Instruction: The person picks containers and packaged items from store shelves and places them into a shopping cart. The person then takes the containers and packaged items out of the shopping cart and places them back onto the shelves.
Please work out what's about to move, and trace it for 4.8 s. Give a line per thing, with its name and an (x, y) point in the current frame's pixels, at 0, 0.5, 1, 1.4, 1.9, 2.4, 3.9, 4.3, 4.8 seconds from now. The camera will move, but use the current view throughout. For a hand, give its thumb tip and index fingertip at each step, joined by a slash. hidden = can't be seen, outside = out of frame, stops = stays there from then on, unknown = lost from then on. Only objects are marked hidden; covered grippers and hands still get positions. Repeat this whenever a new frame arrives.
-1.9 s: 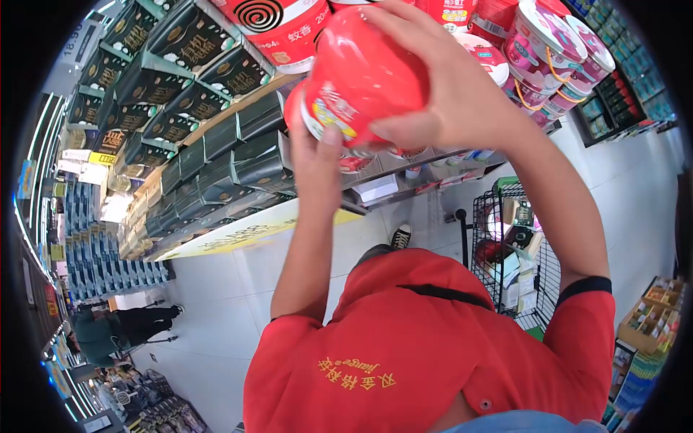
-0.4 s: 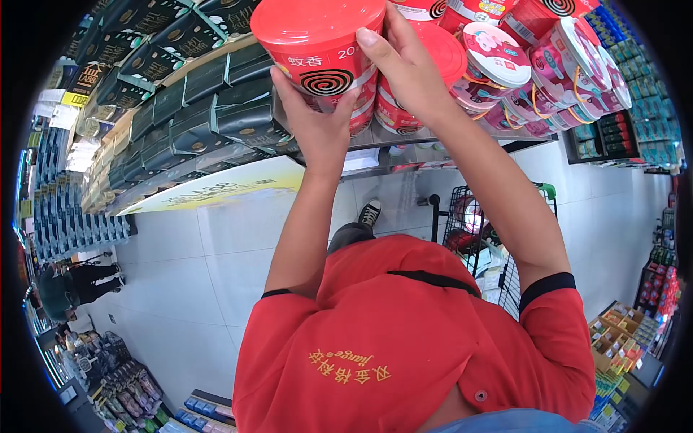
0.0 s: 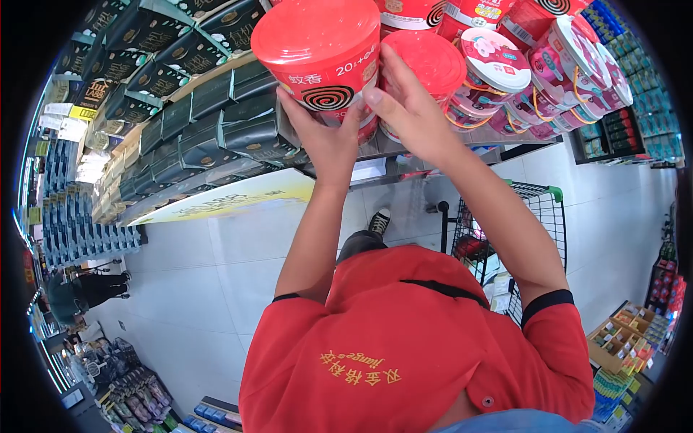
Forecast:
red mosquito coil tub: (470, 248) (470, 248) (470, 248) (470, 248) (465, 264) (469, 265) (520, 169) (439, 39) (423, 41)
left hand: (367, 102)/(284, 83) (361, 161)/(315, 135) (468, 248)/(487, 234) (460, 257)/(483, 246) unknown
right hand: (368, 91)/(383, 50) (499, 215)/(502, 205) (473, 274)/(475, 273) (469, 267)/(470, 262) (457, 278)/(480, 272) (457, 267)/(485, 264) (557, 229)/(580, 142) (450, 53)/outside (435, 53)/outside

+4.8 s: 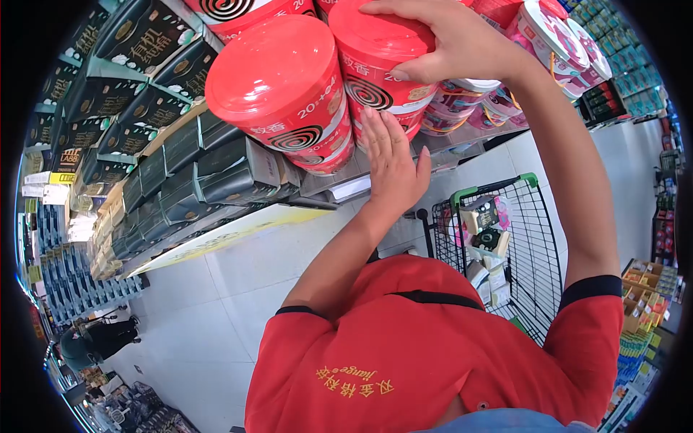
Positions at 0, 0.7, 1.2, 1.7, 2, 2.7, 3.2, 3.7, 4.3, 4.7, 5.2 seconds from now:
pink tub with white lid and yellow handle: (462, 233) (462, 233) (462, 233) (462, 233) (462, 233) (462, 233) (462, 233) (464, 224) (512, 231) (528, 237) (518, 224)
dark green and gold packet: (481, 214) (481, 214) (481, 214) (481, 214) (481, 214) (475, 230) (466, 260) stops
right hand: (400, 73)/outside (420, 76)/(376, 4) (470, 116)/(470, 64) (481, 266)/(478, 262) (480, 268)/(478, 266) (478, 237)/(488, 219) (467, 225)/(485, 212) (455, 233)/(476, 210) (524, 247)/(536, 226) (551, 282)/(568, 213) (572, 260)/(553, 183)

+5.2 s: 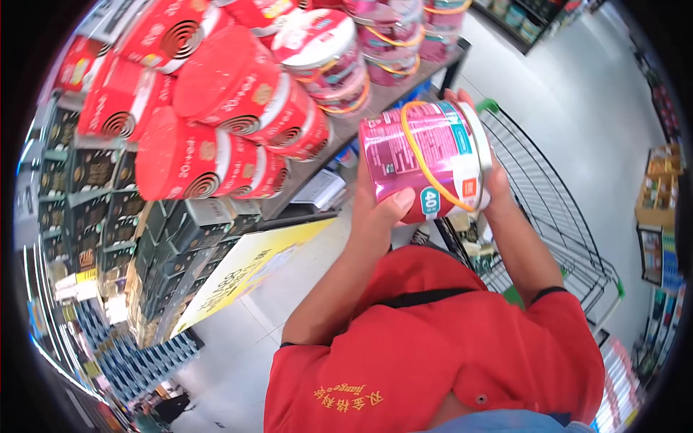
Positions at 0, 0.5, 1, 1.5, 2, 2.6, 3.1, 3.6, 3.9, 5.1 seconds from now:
pink tub with white lid and yellow handle: (424, 160) (375, 100) (329, 61) (303, 36) (303, 29) (305, 11) (303, 28) (318, 32) (329, 69) (419, 178)
left hand: (410, 192)/(372, 139) (297, 138)/(349, 94) (269, 79)/(299, 46) (279, 75)/(302, 49) (298, 68)/(314, 53) (303, 65)/(317, 49) (294, 69)/(319, 51) (285, 79)/(318, 64) (296, 86)/(324, 66) (345, 138)/(379, 121)
right hand: (496, 170)/(454, 94) (410, 160)/(363, 37) (359, 93)/(294, 7) (302, 40)/outside (309, 37)/outside (269, 38)/(273, 29) (312, 2)/outside outside (350, 139)/(412, 33) (406, 281)/(491, 169)

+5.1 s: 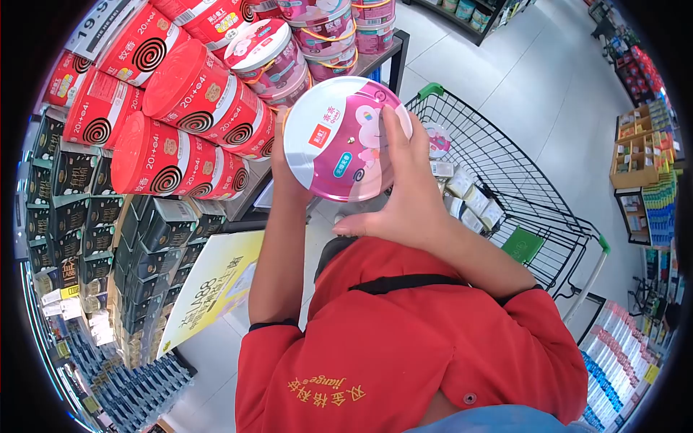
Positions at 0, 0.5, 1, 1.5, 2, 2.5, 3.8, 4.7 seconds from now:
pink tub with white lid and yellow handle: (346, 139) (378, 129) (375, 144) (394, 147) (391, 145) (399, 129) (364, 113) (247, 31)
left hand: (279, 116)/(310, 101) (372, 192)/(292, 124) (407, 226)/(292, 136) (407, 189)/(318, 116) (390, 174)/(330, 110) (349, 142)/(371, 134) (383, 168)/(299, 113) (287, 69)/(232, 65)
right hand: (342, 230)/(398, 106) (447, 154)/(401, 110) (451, 152)/(389, 115) (447, 119)/(389, 110) (441, 117)/(388, 112) (471, 122)/(412, 102) (411, 61)/(369, 68) outside/(270, 1)

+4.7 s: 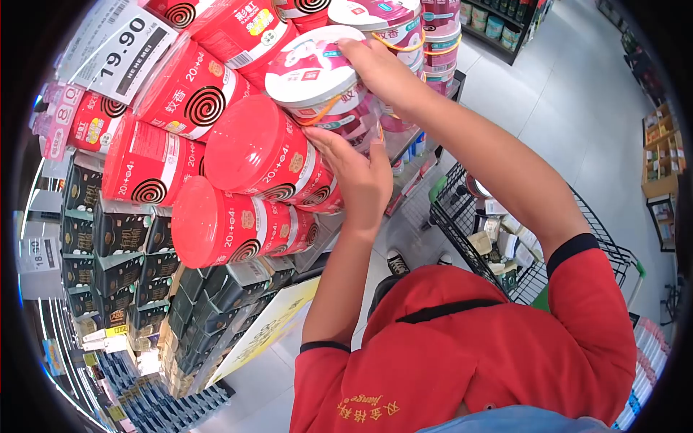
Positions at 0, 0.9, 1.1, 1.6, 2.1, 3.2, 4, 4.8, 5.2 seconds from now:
pink tub with white lid and yellow handle: (323, 84) (318, 111) stops
pink tub with white lid and yellow handle: hidden (488, 176) (488, 176) (479, 174) (457, 184) (431, 237) (414, 241) (389, 172) (259, 64)
wire shopping cart with green trim: (518, 238) (518, 238) (518, 238) (518, 238) (518, 238) (518, 238) (491, 235) (495, 296) (495, 296)
left hand: (379, 139)/(313, 128) (402, 180)/(375, 147) (415, 208)/(408, 185) (412, 260)/(409, 244) (409, 277)/(402, 264) (404, 287)/(387, 272) (405, 270)/(392, 268) (420, 260)/(303, 139) (262, 94)/(209, 54)
right hand: (345, 40)/(347, 50) (454, 184)/(446, 181) (503, 237)/(501, 240) (476, 170)/(481, 180) (463, 186)/(469, 179) (434, 225)/(431, 222) (423, 235)/(422, 229) (488, 113)/(416, 114) outside/(303, 50)

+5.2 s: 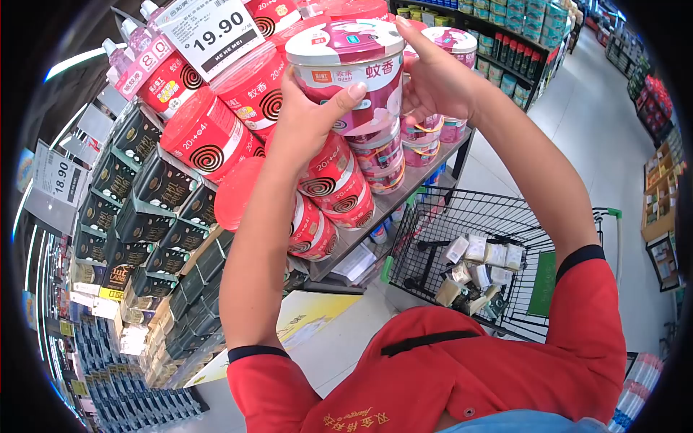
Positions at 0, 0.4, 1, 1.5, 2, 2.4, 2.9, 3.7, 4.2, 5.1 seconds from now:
pink tub with white lid and yellow handle: (349, 78) (347, 60) (347, 68) hidden hidden hidden hidden hidden hidden hidden
wire shopping cart with green trim: (493, 265) (493, 265) (493, 265) (493, 265) (464, 324) (453, 397) outside outside outside outside
dark green and gold packet: (448, 292) (448, 292) (448, 292) (448, 292) (448, 292) (448, 292) (448, 292) (448, 292) (448, 292) (408, 392)
left hand: (367, 88)/(315, 61) (357, 68)/(341, 46) (353, 74)/(330, 55) (346, 288)/(347, 262) (385, 345)/(376, 331) (367, 402)/(359, 396) outside outside outside outside
right hand: (399, 22)/(375, 78) (370, 19)/(370, 50) (375, 29)/(374, 45) (472, 284)/(474, 282) (458, 323)/(465, 327) (451, 363)/(457, 361) (428, 406)/(438, 403) outside outside (373, 424)/(389, 398)

